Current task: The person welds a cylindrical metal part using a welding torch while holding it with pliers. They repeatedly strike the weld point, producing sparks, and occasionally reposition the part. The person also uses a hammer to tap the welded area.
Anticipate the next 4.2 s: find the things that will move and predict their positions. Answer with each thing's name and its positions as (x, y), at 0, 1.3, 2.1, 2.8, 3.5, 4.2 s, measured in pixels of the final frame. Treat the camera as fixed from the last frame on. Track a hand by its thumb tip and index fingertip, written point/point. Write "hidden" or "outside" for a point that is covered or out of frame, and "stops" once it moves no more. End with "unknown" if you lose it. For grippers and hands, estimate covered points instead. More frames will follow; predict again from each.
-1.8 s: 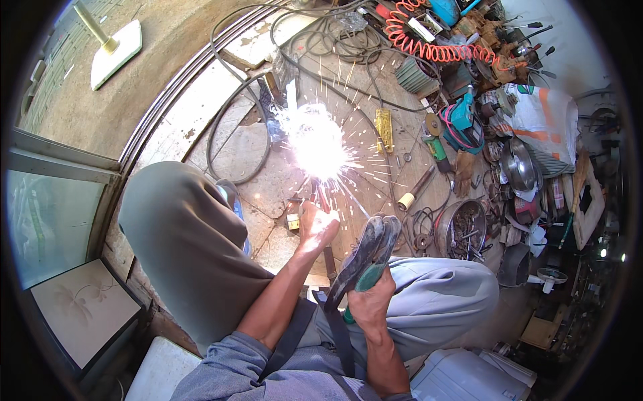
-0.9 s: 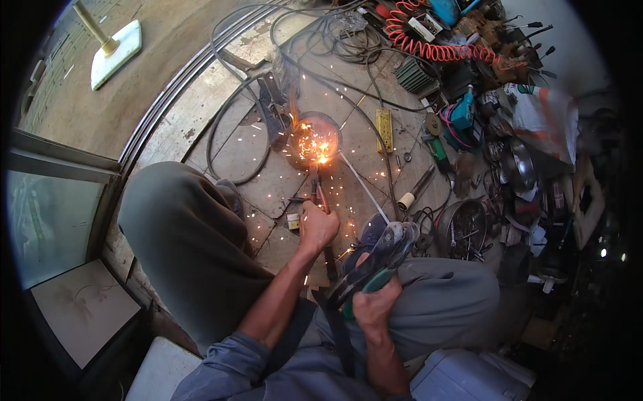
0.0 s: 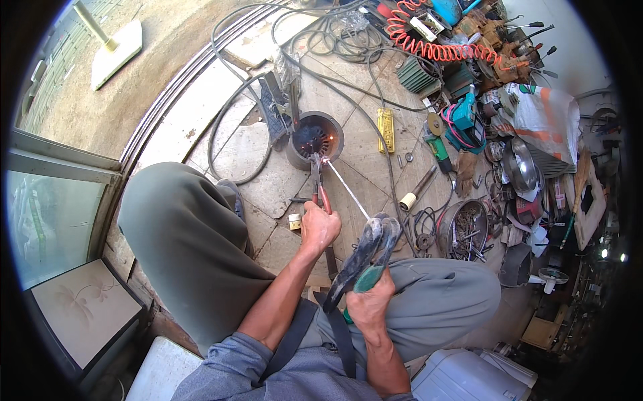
green-handled welding electrode holder with rod: (369, 254) (369, 253) (371, 254) (376, 257) stops
left hand: (332, 213)/(311, 209) (332, 213)/(311, 209) (335, 214)/(318, 212) (331, 213)/(310, 208) (328, 216)/(317, 212) (329, 216)/(323, 213)

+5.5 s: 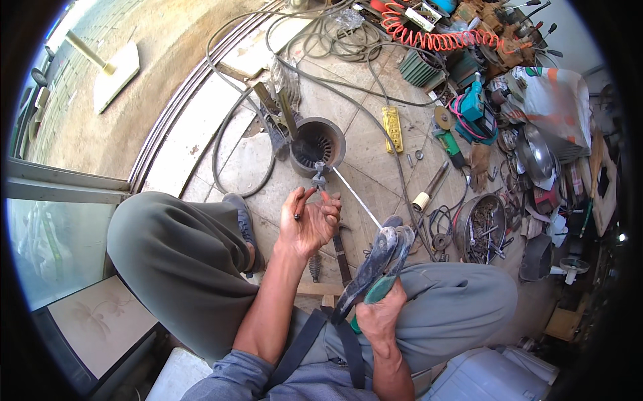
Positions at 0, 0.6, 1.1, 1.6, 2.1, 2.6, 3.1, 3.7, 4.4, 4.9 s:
red-handled pliers: (318, 187) (314, 184) (314, 186) (316, 191) (318, 199) (331, 199) (324, 192) (322, 192) (329, 192) (331, 193)
green-handled welding electrode holder with rod: (381, 265) (389, 265) (396, 266) (404, 271) (406, 272) (400, 268) (391, 261) (375, 266) (399, 271) (397, 269)
left hand: (304, 188)/(336, 195) (321, 198)/(324, 212) (335, 223)/(319, 218) (331, 253)/(325, 212) (345, 256)/(344, 235) (336, 233)/(339, 219) (322, 222)/(314, 223) (322, 221)/(314, 224) (328, 222)/(319, 223) (329, 224)/(325, 213)
right hand: (359, 283)/(371, 271) (370, 291)/(376, 275) (373, 293)/(383, 275) (382, 295)/(391, 277) (383, 286)/(391, 269) (378, 279)/(385, 268) (367, 279)/(373, 268) (352, 282)/(364, 263) (371, 289)/(379, 275) (369, 293)/(380, 275)

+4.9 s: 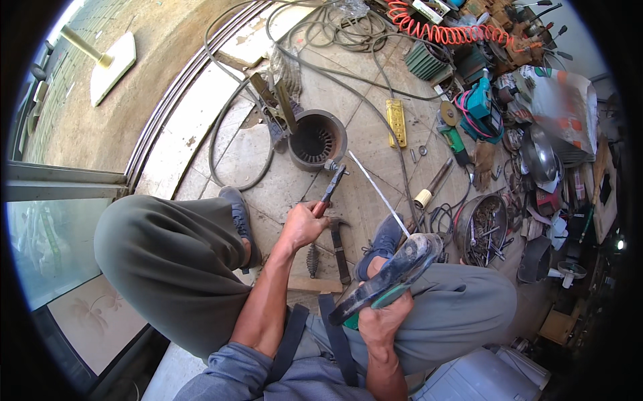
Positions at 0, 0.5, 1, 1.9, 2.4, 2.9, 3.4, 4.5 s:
green-handled welding electrode holder with rod: (396, 274) (383, 275) (377, 275) (375, 271) (374, 271) (374, 271) (373, 271) (377, 268)
left hand: (328, 221)/(324, 209) (329, 216)/(323, 214) (333, 215)/(327, 217) (334, 217)/(330, 214) (334, 214)/(333, 210) (334, 215)/(333, 212) (332, 215)/(332, 195) (335, 217)/(331, 214)
right hand: (366, 297)/(378, 279) (357, 295)/(372, 275) (354, 295)/(366, 282) stops

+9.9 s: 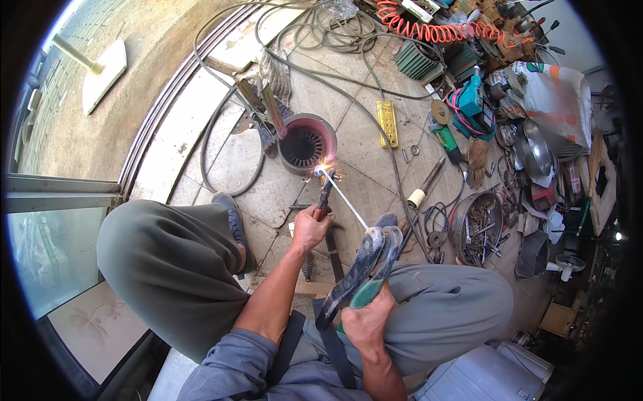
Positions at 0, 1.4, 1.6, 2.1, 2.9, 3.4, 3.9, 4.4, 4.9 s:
red-handled pliers: (325, 194) (325, 192) (325, 192) (327, 193) (310, 186) (321, 192) stops
green-handled welding electrode holder with rod: (369, 267) (385, 275) (389, 274) (387, 273) (390, 272) (376, 266) (375, 260) stops
small metal workpiece: (321, 171) (322, 167) (322, 168) (323, 170) (315, 160) (327, 167) stops
left hand: (331, 217)/(327, 213) (330, 217)/(327, 212) (331, 217)/(326, 213) (332, 217)/(327, 214) (313, 202)/(328, 200) (324, 204)/(334, 207) (328, 211)/(332, 212) stops
right hand: (347, 294)/(359, 282) (349, 299)/(360, 288) (354, 294)/(365, 279) (355, 293)/(368, 270) (361, 291)/(375, 274) (346, 286)/(363, 272) stops

